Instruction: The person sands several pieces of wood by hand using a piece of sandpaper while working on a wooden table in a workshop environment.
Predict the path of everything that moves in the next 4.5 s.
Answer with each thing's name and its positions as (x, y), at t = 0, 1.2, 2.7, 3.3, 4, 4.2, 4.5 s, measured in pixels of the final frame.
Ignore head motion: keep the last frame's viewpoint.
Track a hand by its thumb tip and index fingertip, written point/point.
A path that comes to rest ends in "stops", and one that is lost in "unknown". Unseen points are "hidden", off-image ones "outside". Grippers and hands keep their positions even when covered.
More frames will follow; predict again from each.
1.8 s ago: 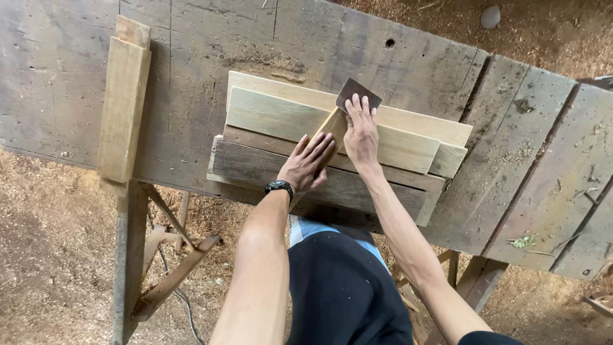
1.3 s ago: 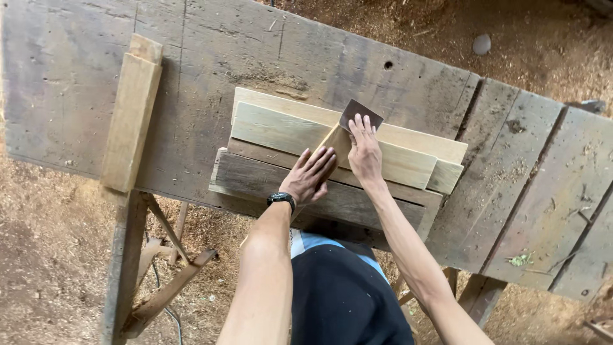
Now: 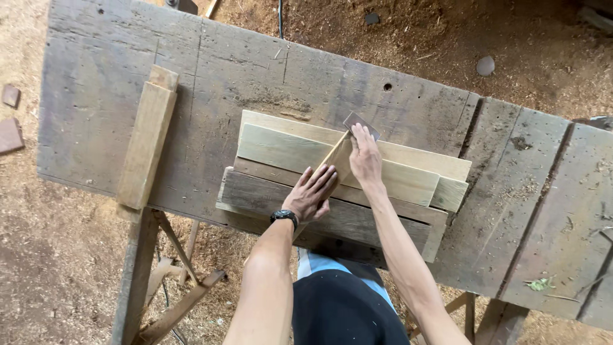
dark brown sandpaper: (361, 128) (368, 140) (358, 148) (366, 137) (368, 140) (356, 157) (376, 133)
right hand: (355, 140)/(355, 128) (362, 154)/(360, 140) (352, 163)/(348, 148) (355, 151)/(357, 135) (359, 152)/(364, 137) (349, 167)/(353, 152) (366, 149)/(371, 137)

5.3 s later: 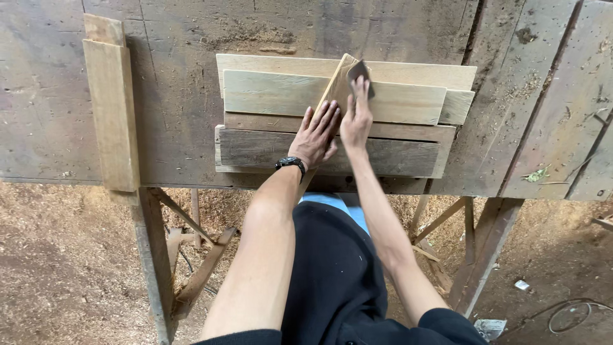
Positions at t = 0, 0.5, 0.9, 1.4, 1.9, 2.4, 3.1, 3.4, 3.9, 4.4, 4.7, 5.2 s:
dark brown sandpaper: (360, 79) (355, 87) (356, 80) (365, 61) (365, 50) (360, 46) (352, 72) (352, 48) (351, 66) (353, 83) (362, 72) (369, 75)
right hand: (353, 96)/(357, 78) (346, 103)/(349, 87) (343, 93)/(346, 75) (352, 79)/(355, 61) (354, 62)/(356, 46) (348, 63)/(347, 48) (344, 91)/(341, 74) (342, 70)/(340, 54) (342, 86)/(340, 68) (344, 102)/(344, 85) (351, 89)/(355, 71) (359, 91)/(365, 72)

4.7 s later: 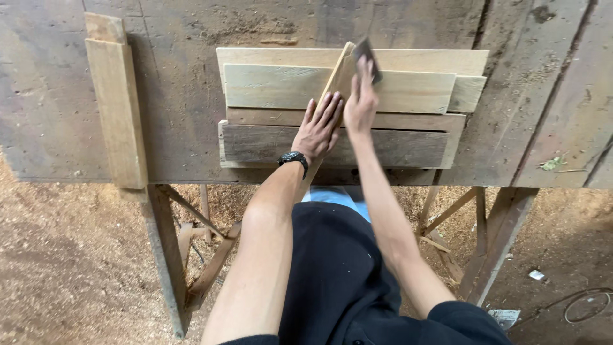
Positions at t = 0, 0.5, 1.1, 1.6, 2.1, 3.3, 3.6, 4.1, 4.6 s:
dark brown sandpaper: (367, 60) (374, 63) (363, 82) (371, 69) (379, 52) (366, 74) (370, 66) (364, 70) (361, 80)
right hand: (356, 78)/(360, 59) (364, 80)/(370, 60) (353, 99)/(359, 81) (361, 84)/(366, 68) (367, 73)/(376, 55) (356, 91)/(362, 72) (360, 84)/(364, 64) (356, 90)/(357, 72) (353, 96)/(357, 78)

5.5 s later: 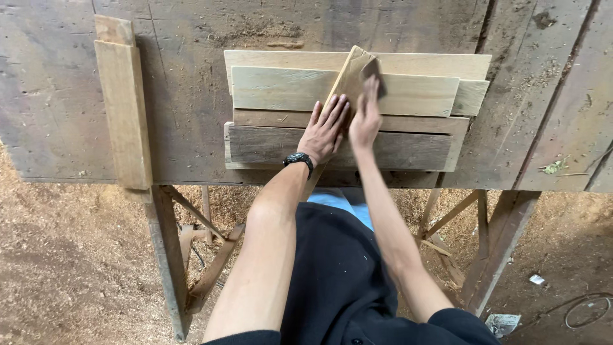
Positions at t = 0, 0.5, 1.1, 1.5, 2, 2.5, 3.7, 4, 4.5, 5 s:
dark brown sandpaper: (374, 78) (372, 77) (365, 91) (387, 59) (382, 58) (376, 60) (362, 83) (377, 52) (377, 68) (368, 81)
narrow light wooden slat: (346, 88) (345, 88) (345, 86) (352, 85) (348, 87) (344, 85) (338, 89) (344, 89) (343, 91) (323, 138)
right hand: (365, 95)/(370, 78) (361, 94)/(367, 76) (358, 103)/(365, 85) (373, 75)/(381, 60) (369, 75)/(377, 58) (363, 84)/(367, 65) (360, 105)/(357, 84) (365, 81)/(367, 62) (364, 92)/(368, 73) (359, 101)/(362, 82)

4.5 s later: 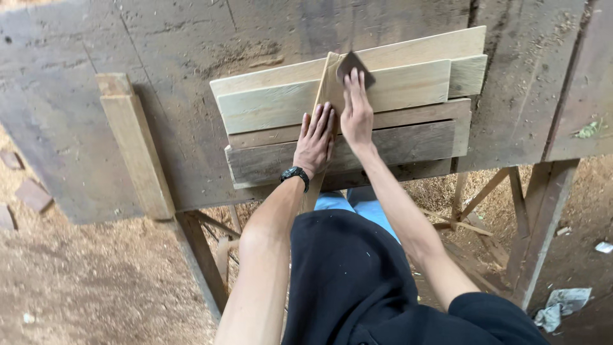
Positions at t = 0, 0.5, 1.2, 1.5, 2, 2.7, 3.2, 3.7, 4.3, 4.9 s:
dark brown sandpaper: (355, 71) (349, 85) (349, 68) (351, 104) (356, 90) (366, 139) (375, 145) (406, 112) (381, 132) (384, 133)
narrow light wooden slat: (329, 98) (319, 149) (322, 161) (322, 142) (329, 147) (392, 133) (407, 141) (371, 153) (350, 172) (350, 172)
left hand: (331, 138)/(331, 111) (333, 135)/(332, 108) (332, 133)/(328, 107) (324, 158)/(299, 134) (328, 180)/(323, 155) (350, 174)/(355, 145) (350, 181)/(356, 146) (354, 178)/(357, 143) (351, 279)/(378, 290) outside
right hand: (347, 96)/(347, 77) (344, 106)/(344, 87) (344, 91)/(343, 70) (343, 121)/(344, 104) (348, 110)/(348, 92) (354, 150)/(358, 137) (363, 159)/(369, 140) (384, 131)/(395, 112) (366, 148)/(375, 129) (369, 147)/(377, 129)

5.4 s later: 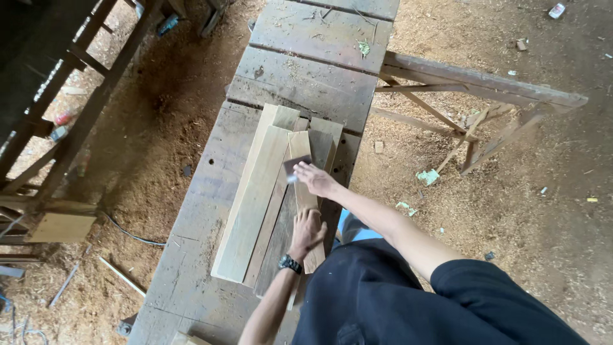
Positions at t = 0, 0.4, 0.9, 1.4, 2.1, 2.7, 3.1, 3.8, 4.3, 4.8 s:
dark brown sandpaper: (298, 168) (300, 174) (307, 190) (306, 193) (294, 173) (281, 146) (301, 183) (301, 183) (285, 141) (293, 160)
narrow light wooden slat: (306, 199) (305, 199) (300, 173) (299, 174) (299, 195) (298, 186) (295, 166) (295, 165) (298, 183) (296, 184)
left hand: (323, 223)/(319, 214) (322, 224)/(320, 211) (324, 225)/(321, 219) (325, 224)/(320, 216) (319, 213)/(302, 202) (310, 204)/(292, 193) stops
right hand: (305, 178)/(293, 172) (312, 184)/(300, 174) (316, 203)/(305, 192) (313, 206)/(302, 195) (304, 188)/(293, 176) (284, 161)/(279, 152) (312, 196)/(299, 185) (308, 194)/(298, 184) (295, 155)/(284, 145) (307, 177)/(292, 163)

